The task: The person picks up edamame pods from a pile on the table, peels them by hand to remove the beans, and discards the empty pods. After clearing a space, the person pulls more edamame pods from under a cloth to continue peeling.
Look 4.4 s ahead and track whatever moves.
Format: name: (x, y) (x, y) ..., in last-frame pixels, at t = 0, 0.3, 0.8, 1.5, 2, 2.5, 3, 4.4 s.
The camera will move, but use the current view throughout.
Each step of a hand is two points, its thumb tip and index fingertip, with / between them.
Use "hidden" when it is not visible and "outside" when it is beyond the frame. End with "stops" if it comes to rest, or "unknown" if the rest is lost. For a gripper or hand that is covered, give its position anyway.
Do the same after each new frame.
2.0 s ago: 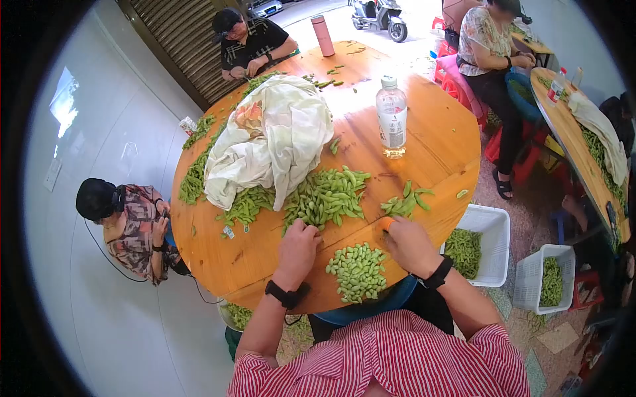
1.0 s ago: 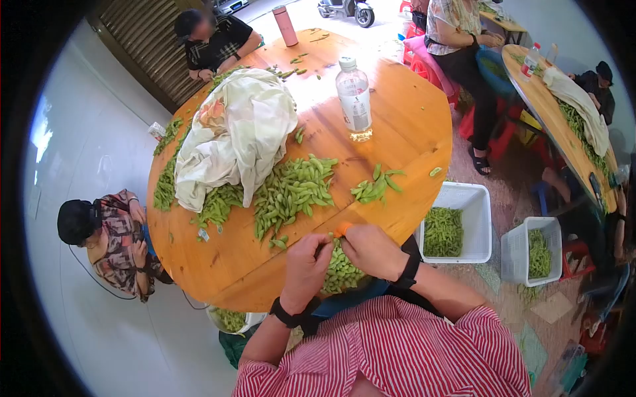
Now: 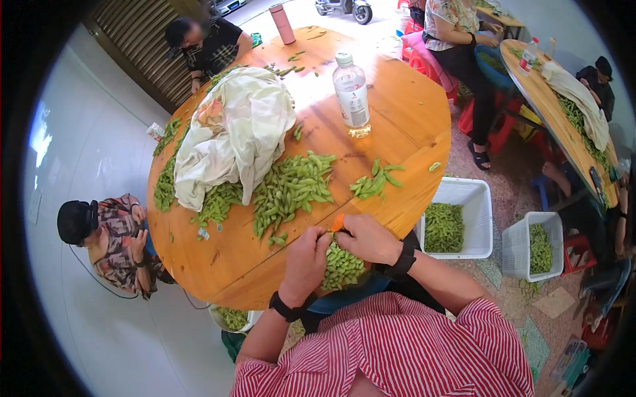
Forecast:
small black peeling blade: (343, 231) (346, 230) (342, 234) (346, 229) (348, 222) (362, 214) (358, 217) (350, 224)
green edamame pods: (329, 235) (329, 239) (331, 235) (331, 233) (330, 229) (305, 224) (319, 234) (332, 239)
left hand: (328, 237)/(323, 236) (322, 233)/(329, 240) (330, 236)/(329, 237) (325, 236)/(324, 230) (327, 234)/(326, 229) (305, 228)/(308, 223) (319, 232)/(324, 230) (327, 242)/(329, 236)
right hand: (339, 236)/(341, 230) (342, 237)/(342, 234) (340, 238)/(348, 235) (339, 235)/(349, 232) (339, 227)/(353, 225) (351, 219)/(358, 217) (345, 220)/(351, 213) (334, 229)/(335, 230)

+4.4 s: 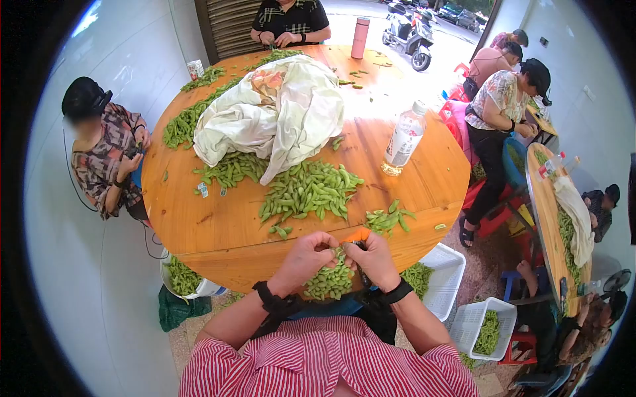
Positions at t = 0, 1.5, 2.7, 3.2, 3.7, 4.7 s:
small black peeling blade: (361, 245) (355, 245) (347, 250) (356, 250) (358, 250) (358, 240)
green edamame pods: hidden (308, 214) (342, 251) (342, 250) (338, 249) (325, 257)
left hand: (334, 253)/(337, 248) (315, 227)/(310, 224) (338, 253)/(338, 245) (337, 249)/(336, 244) (334, 240)/(337, 247) (329, 260)/(328, 258)
right hand: (345, 244)/(345, 246) (351, 246)/(350, 241) (345, 253)/(350, 251) (346, 252)/(352, 252) (344, 253)/(348, 248) (352, 244)/(357, 240)

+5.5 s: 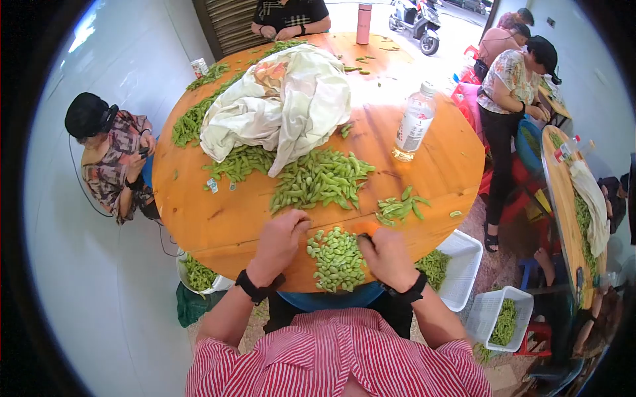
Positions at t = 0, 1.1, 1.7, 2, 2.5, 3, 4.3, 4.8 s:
green edamame pods: (299, 218) (345, 248) (347, 243) (346, 243) (342, 236) (342, 234) (350, 244) (350, 245)
left hand: (307, 224)/(305, 219) (339, 248)/(340, 244) (344, 240)/(343, 243) (340, 237)/(343, 241) (335, 242)/(332, 239) (340, 236)/(340, 230) (347, 250)/(344, 246) (344, 246)/(345, 243)
right hand: (363, 240)/(362, 232) (355, 252)/(353, 249) (356, 247)/(355, 240) (355, 245)/(353, 240) (352, 238)/(364, 237) (345, 248)/(353, 249) (357, 249)/(363, 246) (356, 247)/(357, 248)

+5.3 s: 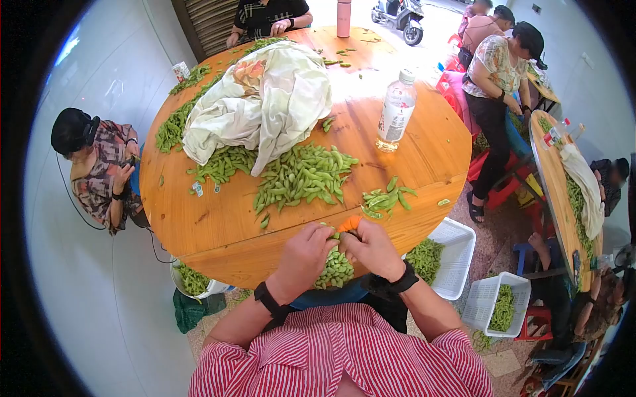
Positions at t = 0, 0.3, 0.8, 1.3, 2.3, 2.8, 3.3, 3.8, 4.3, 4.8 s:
small black peeling blade: (353, 234) (351, 235) (349, 231) (353, 229) (383, 205) (344, 241) (344, 241) (340, 241) (346, 243) (347, 239)
green edamame pods: (335, 236) (333, 236) (329, 235) (323, 230) hidden hidden hidden hidden hidden hidden
green edamame pod: (264, 221) (264, 221) (264, 221) (264, 221) (265, 219) (329, 240) (333, 240) (332, 240) (334, 243) (331, 238)
left hand: (332, 242)/(331, 233) (331, 239)/(328, 231) (325, 235)/(330, 238) (320, 236)/(316, 236) (263, 229)/(261, 223) (328, 242)/(326, 240) (327, 244)/(324, 240) (327, 240)/(325, 240) (331, 240)/(331, 241) (330, 244)/(327, 238)
right hand: (342, 238)/(342, 242) (342, 237)/(345, 238) (339, 236)/(340, 238) (340, 229)/(351, 230) (380, 209)/(383, 198) (339, 243)/(346, 242) (342, 245)/(341, 236) (344, 245)/(347, 243) stops

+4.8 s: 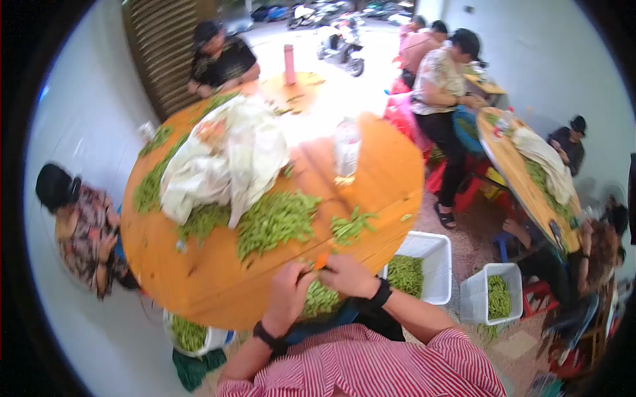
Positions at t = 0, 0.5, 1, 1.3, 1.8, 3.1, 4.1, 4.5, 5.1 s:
small black peeling blade: (325, 268) (313, 269) (315, 265) hidden hidden (352, 277) (341, 298) (340, 298) (353, 270)
left hand: (310, 273)/(306, 269) (295, 262)/(301, 270) (295, 256)/(299, 266) (298, 260)/(303, 275) (303, 280)/(300, 276) (357, 307)/(357, 302) (321, 278)/(325, 267) (311, 271)/(325, 265) (281, 281)/(284, 272)
right hand: (319, 274)/(324, 271) (309, 272)/(317, 270) (306, 271)/(312, 260) (308, 270)/(317, 262) (345, 238)/(346, 229) (353, 273)/(335, 243) (344, 303)/(322, 282) (343, 302)/(319, 283) (350, 266)/(343, 233)

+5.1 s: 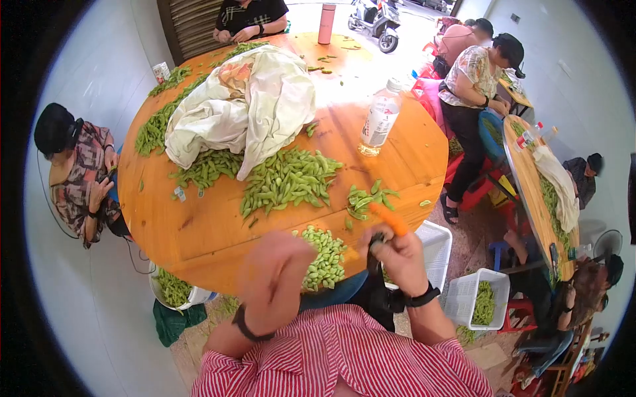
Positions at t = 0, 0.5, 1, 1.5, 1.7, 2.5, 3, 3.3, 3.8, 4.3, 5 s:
small black peeling blade: (375, 250) (372, 214) (351, 228) (344, 227) (344, 229) (369, 230) (357, 233) (345, 241) (338, 241) (343, 246) (343, 246)
green edamame pod: hidden hidden hidden hidden hidden (316, 190) (309, 214) (327, 239) (331, 241) (330, 247) (334, 246)
left hand: (303, 255)/(309, 244) outside (259, 224)/(255, 216) (258, 228)/(252, 224) (265, 229)/(260, 228) (310, 207)/(313, 204) (311, 220)/(309, 213) (323, 242)/(321, 235) (328, 246)/(327, 242) (325, 250)/(323, 247) (330, 251)/(327, 246)
right hand: (373, 245)/(371, 208) (369, 218)/(367, 203) (351, 233)/(349, 224) (346, 231)/(343, 222) (344, 233)/(343, 224) (367, 233)/(360, 232) (351, 234)/(347, 227) (340, 245)/(340, 239) (339, 247)/(344, 244) (337, 249)/(334, 243) (342, 249)/(342, 241)

